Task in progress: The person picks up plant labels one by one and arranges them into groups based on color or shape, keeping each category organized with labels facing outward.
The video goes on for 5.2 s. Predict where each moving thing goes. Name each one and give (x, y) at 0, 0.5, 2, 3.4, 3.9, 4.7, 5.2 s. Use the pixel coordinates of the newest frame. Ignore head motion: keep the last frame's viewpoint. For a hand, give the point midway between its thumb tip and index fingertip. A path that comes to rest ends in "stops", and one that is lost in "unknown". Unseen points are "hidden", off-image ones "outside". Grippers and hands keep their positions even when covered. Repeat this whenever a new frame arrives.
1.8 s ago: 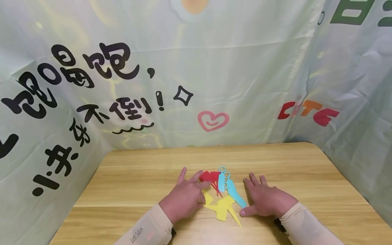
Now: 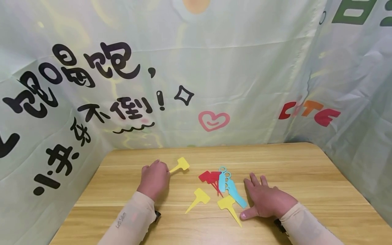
yellow T-shaped plant label: (181, 165) (174, 168) (170, 169) stops
yellow T-shaped plant label: (200, 198) (200, 198) (200, 198) (199, 197) (198, 197) (191, 180) (187, 171)

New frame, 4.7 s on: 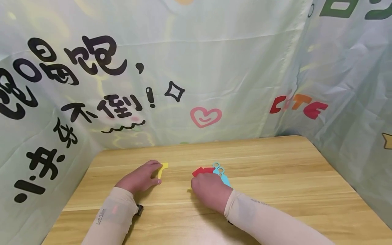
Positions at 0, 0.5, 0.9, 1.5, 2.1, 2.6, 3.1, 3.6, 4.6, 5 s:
yellow T-shaped plant label: (185, 179) (181, 169) (176, 167) stops
right hand: (207, 191) (190, 170) (184, 164) (183, 166) (182, 166) (186, 163) (206, 181) (223, 205) (223, 203) (224, 198)

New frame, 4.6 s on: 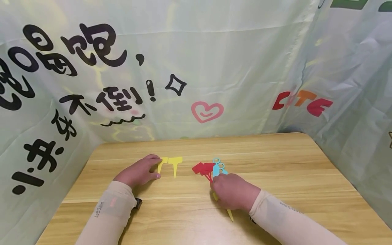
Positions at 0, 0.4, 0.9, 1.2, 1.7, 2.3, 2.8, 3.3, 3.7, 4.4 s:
yellow T-shaped plant label: (219, 197) hidden hidden hidden (213, 195) (194, 169) (190, 165) (189, 165) stops
right hand: (223, 199) (224, 194) (225, 199) (224, 200) (218, 192) (195, 165) (189, 162) (189, 163) (191, 162) (209, 176)

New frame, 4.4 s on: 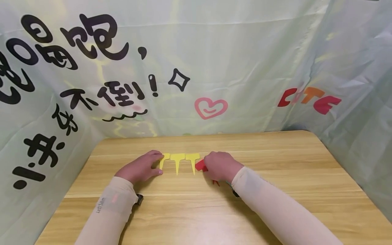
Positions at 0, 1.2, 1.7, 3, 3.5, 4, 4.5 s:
red thin-stemmed plant label: (200, 165) (202, 166) (203, 167) (169, 184) stops
left hand: (166, 165) (167, 165) (166, 164) (167, 182) (170, 189) stops
right hand: (212, 174) (214, 174) (215, 179) (176, 199) (179, 198) (212, 175) (223, 176)

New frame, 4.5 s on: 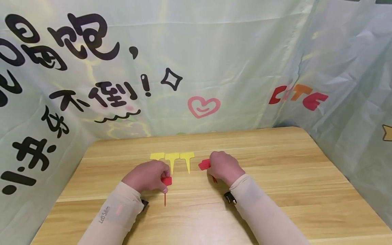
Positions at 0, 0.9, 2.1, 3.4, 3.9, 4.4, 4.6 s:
red thin-stemmed plant label: (166, 181) (166, 181) (166, 182) (165, 182) (163, 200) stops
red thin-stemmed plant label: (207, 163) (206, 164) (182, 180) stops
left hand: (169, 189) (169, 189) (168, 189) (167, 189) (173, 188) (181, 189) (181, 191)
right hand: (217, 174) (218, 172) (191, 202) (213, 173) (214, 172) (212, 177) (211, 181)

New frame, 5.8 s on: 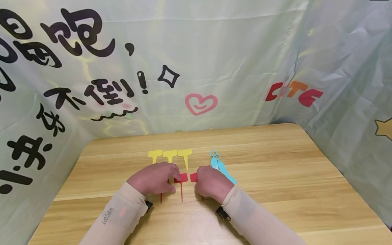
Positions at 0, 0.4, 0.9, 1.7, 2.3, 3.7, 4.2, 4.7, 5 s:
blue hanging plant tag with ring: (214, 163) (214, 163) (213, 160) (218, 156) (241, 151) (244, 154) stops
blue hanging plant tag with ring: (231, 179) (231, 179) (231, 179) (231, 179) (231, 179) (231, 179) (224, 174) (223, 172) (223, 165)
left hand: (178, 187) (178, 188) (178, 187) (178, 188) (179, 187) (196, 191) (201, 197) stops
right hand: (205, 189) (208, 180) (217, 168) (224, 165) (248, 160) (234, 176) (236, 179) (234, 176) (234, 172)

